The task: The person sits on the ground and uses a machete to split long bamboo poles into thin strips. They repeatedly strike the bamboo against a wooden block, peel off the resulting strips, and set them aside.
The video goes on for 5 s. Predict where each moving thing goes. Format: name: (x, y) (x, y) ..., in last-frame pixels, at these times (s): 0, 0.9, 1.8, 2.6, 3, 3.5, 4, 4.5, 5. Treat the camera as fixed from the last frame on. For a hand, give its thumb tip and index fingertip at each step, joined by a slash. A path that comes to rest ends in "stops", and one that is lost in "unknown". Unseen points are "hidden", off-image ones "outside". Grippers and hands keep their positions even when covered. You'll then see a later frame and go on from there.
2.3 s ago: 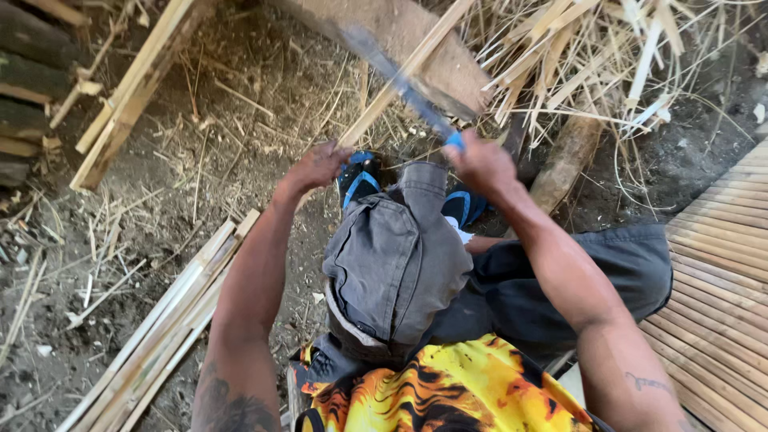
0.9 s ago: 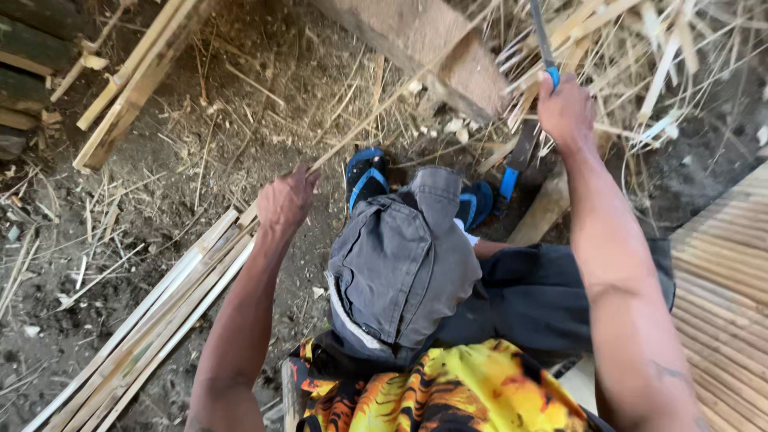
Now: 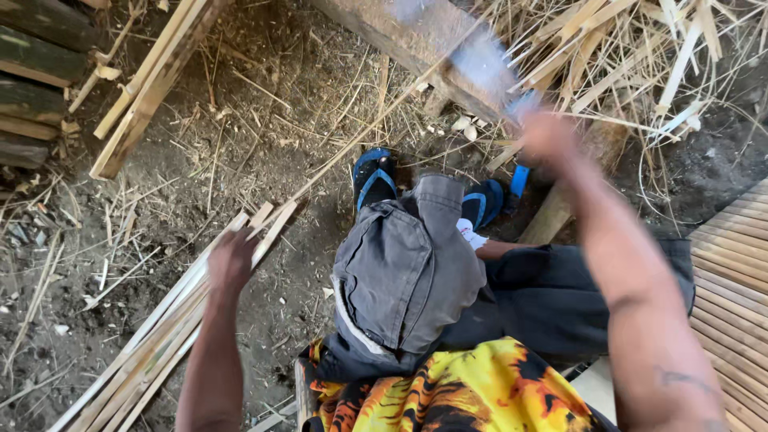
machete with blue handle: (480, 62) (492, 52) (493, 56) (475, 43) (427, 69) (492, 52) (506, 35) (589, 30) (545, 47)
long thin bamboo strip: (366, 130) (381, 121) (399, 110) (395, 100) (419, 76) (383, 115) (370, 122) (377, 127) (380, 135)
left hand: (257, 237)/(249, 235) (322, 187)/(310, 193) (342, 182)/(336, 190) (365, 134)/(343, 146) (413, 102)/(410, 108) (314, 190)/(307, 185) (301, 206)/(300, 201) (292, 216)/(279, 209) (321, 195)/(315, 205)
right hand: (516, 112)/(520, 116) (519, 133)/(517, 120) (509, 117)/(528, 120) (495, 103)/(511, 99) (461, 133)/(480, 124) (518, 115)/(530, 116) (523, 101)/(523, 104) (581, 75)/(592, 82) (535, 102)/(554, 106)

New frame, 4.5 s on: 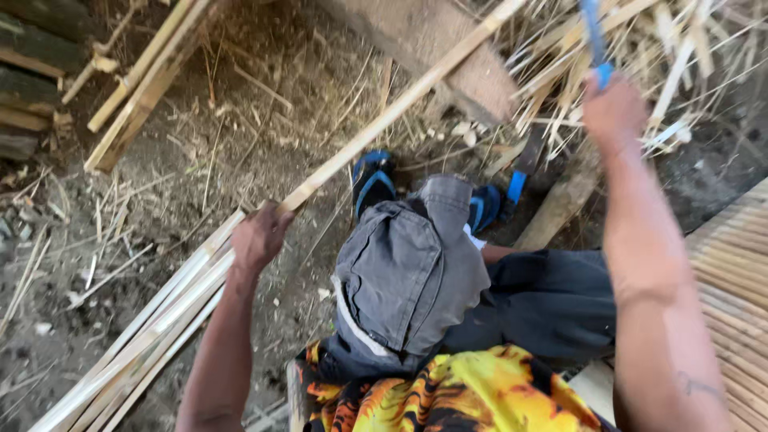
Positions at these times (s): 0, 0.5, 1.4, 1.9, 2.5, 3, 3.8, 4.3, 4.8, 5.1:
machete with blue handle: (594, 34) (549, 50) (407, 108) (487, 60) (525, 46) (506, 57) (533, 41) (570, 38) (433, 99) (472, 56)
long thin bamboo strip: (378, 125) (382, 134) (369, 129) (407, 93) (389, 112) (381, 120) (392, 125) (398, 130) (377, 132) (390, 117)
left hand: (291, 213)/(277, 206) (320, 192)/(314, 202) (328, 176)/(329, 168) (371, 145)/(361, 128) (321, 175)/(323, 178) (291, 204)/(285, 190) (325, 195)/(322, 205) (325, 201)/(322, 214) (323, 178)/(316, 177) (335, 171)/(329, 185)
right hand: (585, 78)/(595, 87) (537, 105)/(556, 109) (454, 160)/(472, 161) (509, 137)/(528, 138) (538, 99)/(550, 96) (539, 124)/(540, 121) (542, 95)/(560, 99) (572, 81)/(592, 89) (485, 144)/(502, 142) (503, 126)/(521, 123)

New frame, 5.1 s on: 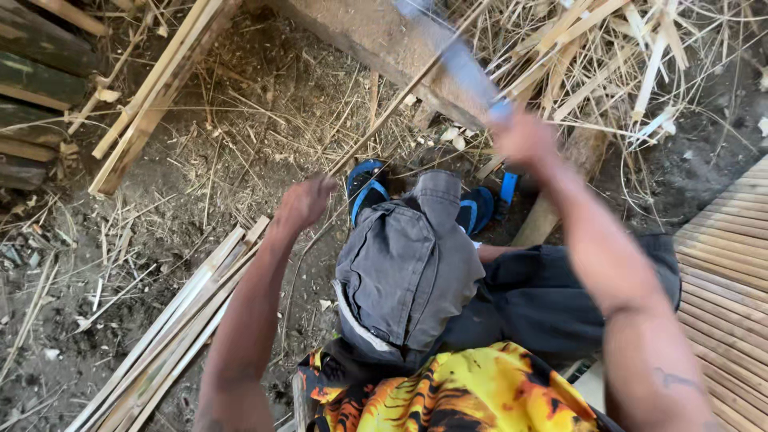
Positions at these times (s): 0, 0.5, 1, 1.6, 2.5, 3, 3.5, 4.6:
machete with blue handle: (458, 60) (543, 36) (549, 44) (376, 153) (488, 59) (593, 87) (500, 47) (481, 59)
long thin bamboo strip: (382, 122) (385, 123) (370, 144) (390, 130) (364, 139) (365, 129) (364, 135) (390, 139)
left hand: (331, 177)/(326, 192) (325, 192)/(325, 193) (283, 249)/(280, 247) (363, 172)/(345, 171) (317, 217)/(304, 212) (305, 222)/(290, 226) (311, 212)/(300, 207) (348, 185)/(349, 200)
right hand: (492, 125)/(510, 123) (547, 78)/(559, 86) (550, 90)/(563, 98) (446, 185)/(454, 173) (524, 119)/(541, 125) (571, 91)/(573, 101) (522, 112)/(525, 110) (491, 127)/(511, 119)

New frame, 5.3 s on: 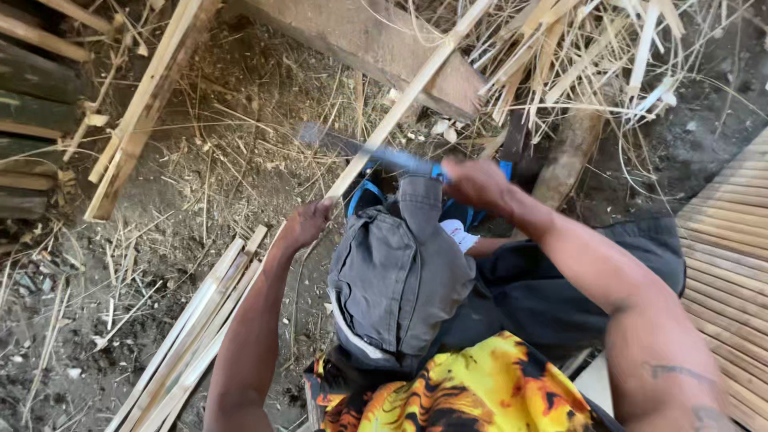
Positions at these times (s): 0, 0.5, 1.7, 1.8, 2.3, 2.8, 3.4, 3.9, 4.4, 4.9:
machete with blue handle: (378, 152) (461, 91) (368, 150) (448, 54) (442, 44) (395, 69) (398, 53) (412, 54) (399, 64) (442, 82)
long thin bamboo strip: (378, 136) (362, 138) (360, 138) (355, 146) (344, 153) (257, 271) (190, 368) stops
thin bamboo sliver: hidden hidden hidden hidden hidden hidden hidden hidden (299, 142) (168, 119)
left hand: (327, 203)/(324, 217) (302, 211)/(304, 229) (315, 196)/(315, 195) (297, 219)/(299, 211) (344, 181)/(334, 157) (264, 283)/(255, 275) (271, 195)/(263, 195) (218, 124)/(223, 133) (321, 226)/(296, 195) (223, 169)/(228, 161)
right hand: (450, 177)/(465, 172) (506, 128)/(512, 123) (436, 171)/(450, 167) (488, 116)/(503, 116) (472, 116)/(489, 119) (453, 165)/(452, 154) (441, 165)/(443, 160) (440, 163)/(444, 163) (432, 165)/(437, 168) (455, 161)/(455, 171)

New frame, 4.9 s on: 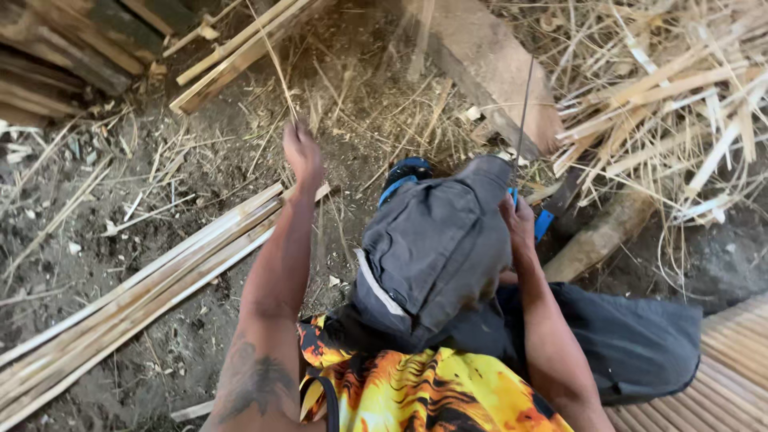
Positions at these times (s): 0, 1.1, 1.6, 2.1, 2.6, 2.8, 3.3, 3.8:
machete with blue handle: (523, 120) (527, 117) (546, 117) (541, 118) (507, 84) (509, 86) (533, 123) (541, 126)
wide pale bamboo slat: (240, 54) (240, 54) (240, 54) (240, 54) (240, 54) (285, 26) (319, 40) outside
narrow pale bamboo slat with node: hidden hidden hidden (297, 41) (303, 43) (317, 42) (369, 42) (369, 42)
thin bamboo sliver: (274, 60) (412, 25) (456, 30) outside outside outside hidden hidden
left hand: (299, 122)/(305, 117) (491, 94)/(489, 88) (495, 90)/(504, 73) (422, 54)/(449, 24) (279, 78)/(256, 37) (282, 82)/(274, 66) (307, 62)/(290, 42) (186, 42)/outside
right hand: (507, 195)/(502, 205) (523, 191)/(524, 196) (527, 189)/(524, 193) (516, 188)/(514, 196) (496, 161)/(500, 168) (496, 163)/(497, 171) (518, 185)/(514, 197) (519, 187)/(517, 196)

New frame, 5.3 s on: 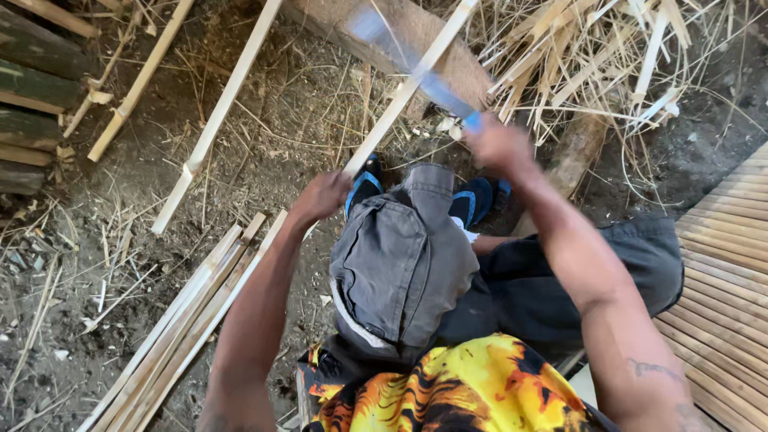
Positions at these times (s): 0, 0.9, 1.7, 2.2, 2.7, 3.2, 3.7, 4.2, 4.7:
machete with blue handle: (418, 72) (369, 126) (398, 87) (471, 52) (425, 67) (468, 55) (495, 59) (401, 103) (499, 58)
wide pale bamboo slat: (390, 114) (374, 120) (363, 131) (377, 124) (371, 123) (375, 135) (377, 144) (369, 143) (378, 137)
left hand: (353, 174)/(351, 185) (341, 178)/(326, 180) (347, 169)/(327, 163) (345, 180)/(322, 172) (332, 179)/(326, 175) (349, 185)/(329, 172) (327, 193)/(315, 186) (302, 213)/(287, 202) (352, 184)/(330, 163)
right hand: (468, 129)/(487, 127) (444, 139)/(459, 127) (444, 139)/(464, 139) (495, 107)/(512, 111) (472, 126)/(487, 127) (490, 113)/(510, 114) (505, 116)/(522, 117) (466, 145)/(484, 146) (508, 101)/(528, 105)

